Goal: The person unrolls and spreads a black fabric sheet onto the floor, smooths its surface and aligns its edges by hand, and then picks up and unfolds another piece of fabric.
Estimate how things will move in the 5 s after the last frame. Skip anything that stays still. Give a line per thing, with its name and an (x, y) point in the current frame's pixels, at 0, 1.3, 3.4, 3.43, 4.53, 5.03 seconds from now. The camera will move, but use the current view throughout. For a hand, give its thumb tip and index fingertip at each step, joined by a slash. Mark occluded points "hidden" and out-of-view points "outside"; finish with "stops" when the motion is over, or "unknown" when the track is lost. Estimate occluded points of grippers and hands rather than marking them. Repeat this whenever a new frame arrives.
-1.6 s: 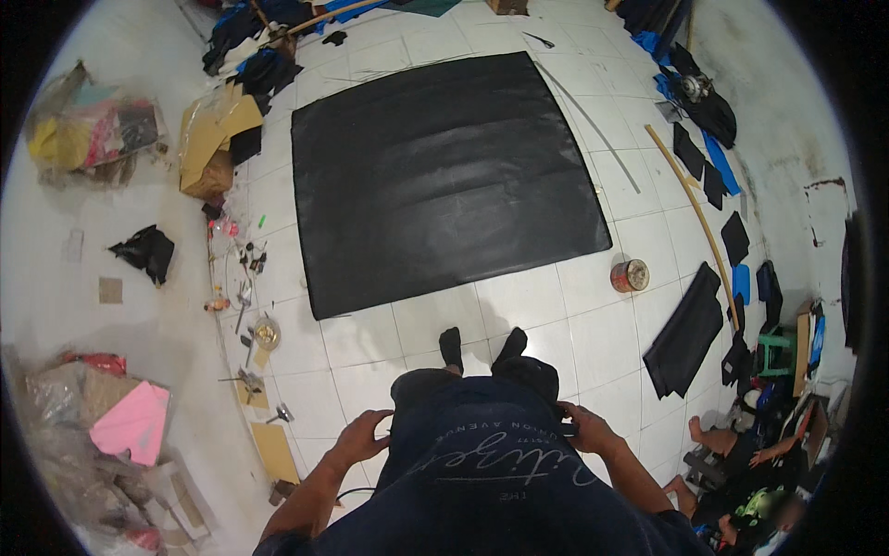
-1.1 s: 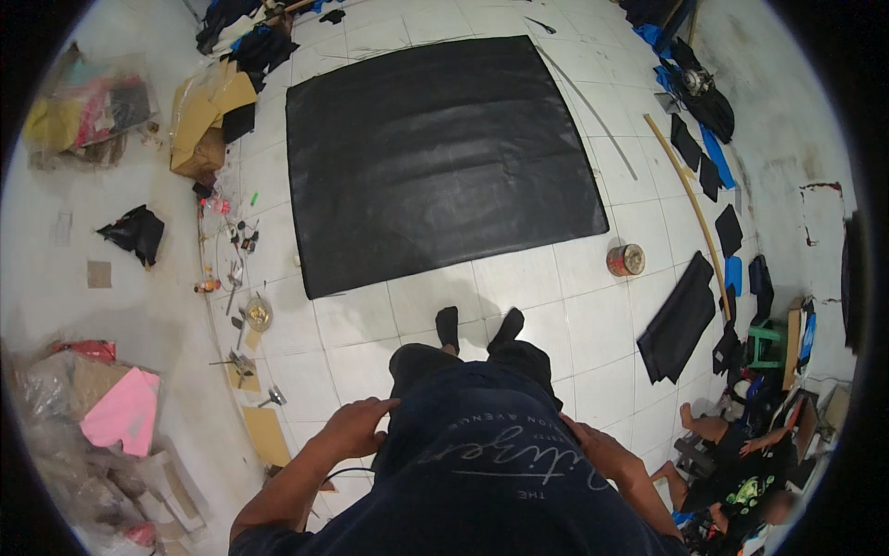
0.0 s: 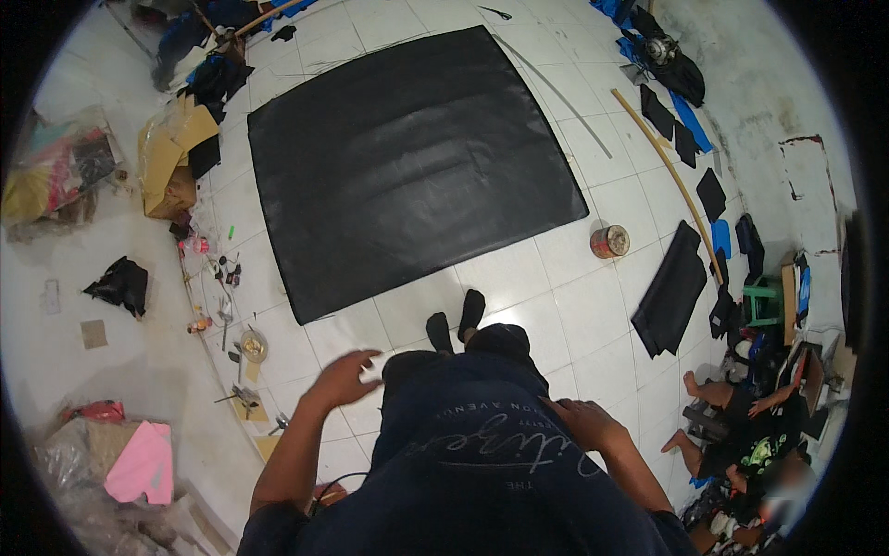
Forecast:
left hand: (379, 387)/(377, 357) (215, 225)/(215, 227) (264, 135)/(262, 139) (266, 134)/(263, 138) (232, 141)/(234, 141) (261, 137)/(263, 137)
right hand: (561, 446)/(542, 399) (383, 200)/(348, 176) (243, 125)/(249, 136) (244, 126)/(250, 137) (263, 141)/(272, 146) (309, 295)/(317, 309)

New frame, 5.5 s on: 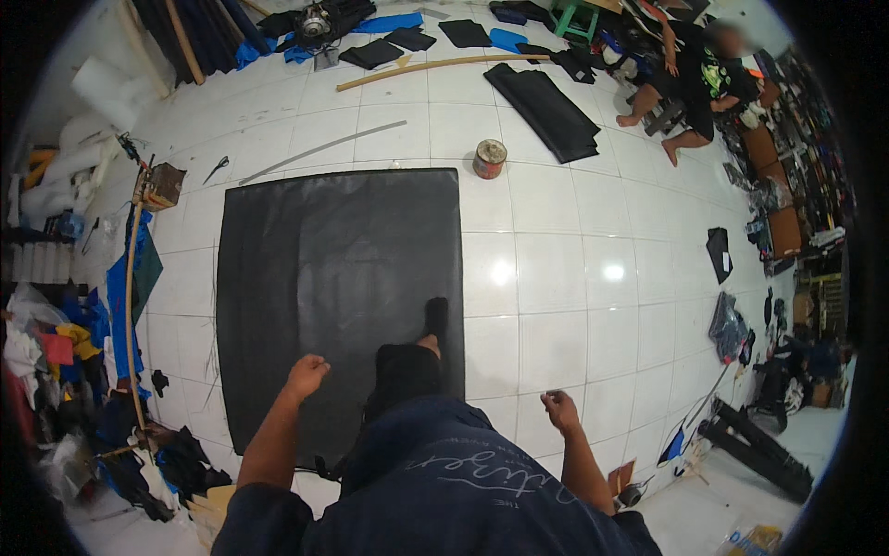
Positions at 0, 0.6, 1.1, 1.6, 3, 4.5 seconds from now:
black fabric sheet: (543, 111) (543, 111) (543, 111) (543, 111) (568, 90) (550, 87)
left hand: (339, 364)/(332, 360) (489, 223)/(478, 226) (499, 241)/(486, 249) (550, 163)/(544, 171) (564, 120)/(558, 133) (572, 69)/(561, 70)
right hand: (552, 398)/(558, 398) (587, 396)/(589, 399) (666, 228)/(667, 235) (602, 154)/(603, 163) (583, 93)/(587, 100) (600, 104)/(593, 105)

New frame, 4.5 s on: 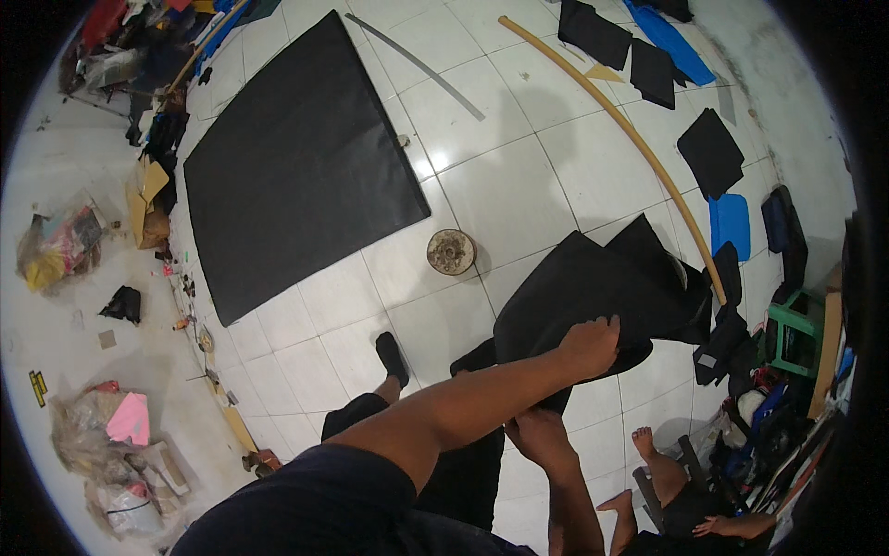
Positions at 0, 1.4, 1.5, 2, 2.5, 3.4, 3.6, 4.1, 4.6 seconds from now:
black fabric sheet: (576, 306) (549, 284) (505, 279) (279, 395) (210, 431) (201, 304) (182, 253) (257, 234) (307, 215)
left hand: (616, 351)/(613, 326) (383, 98)/(468, 110) (258, 151)/(335, 150) (222, 414)/(224, 411) (238, 464)/(241, 455) (146, 346)/(150, 340) (125, 330)/(127, 326) (211, 320)/(209, 317) (262, 298)/(264, 298)
right hand: (508, 420)/(511, 405) (583, 422)/(598, 400) (559, 426)/(573, 409) (331, 526)/(314, 514) (155, 503)/(143, 483) (210, 222)/(216, 212) (213, 137)/(213, 125) (360, 188)/(350, 181) (409, 215)/(421, 211)

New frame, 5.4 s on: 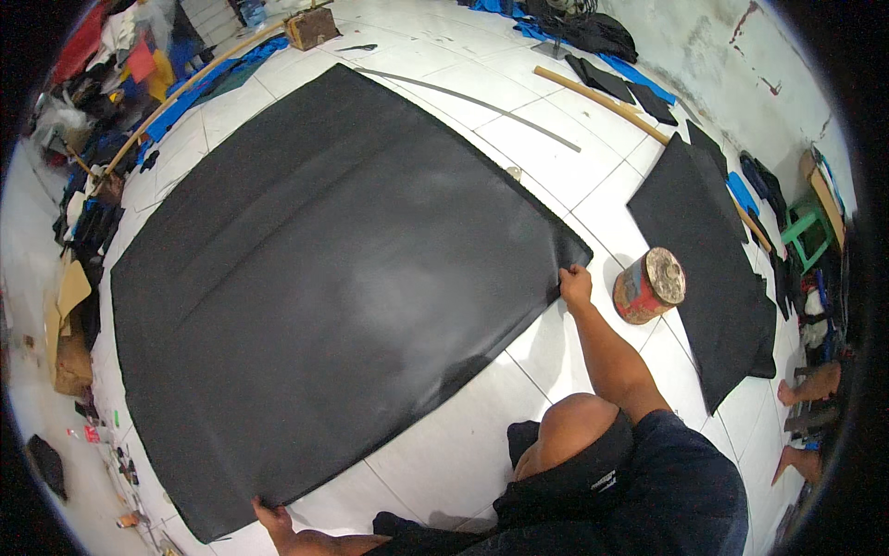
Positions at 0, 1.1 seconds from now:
black fabric sheet: (354, 327) (372, 325)
right hand: (566, 272)/(572, 273) (574, 285)/(579, 292)

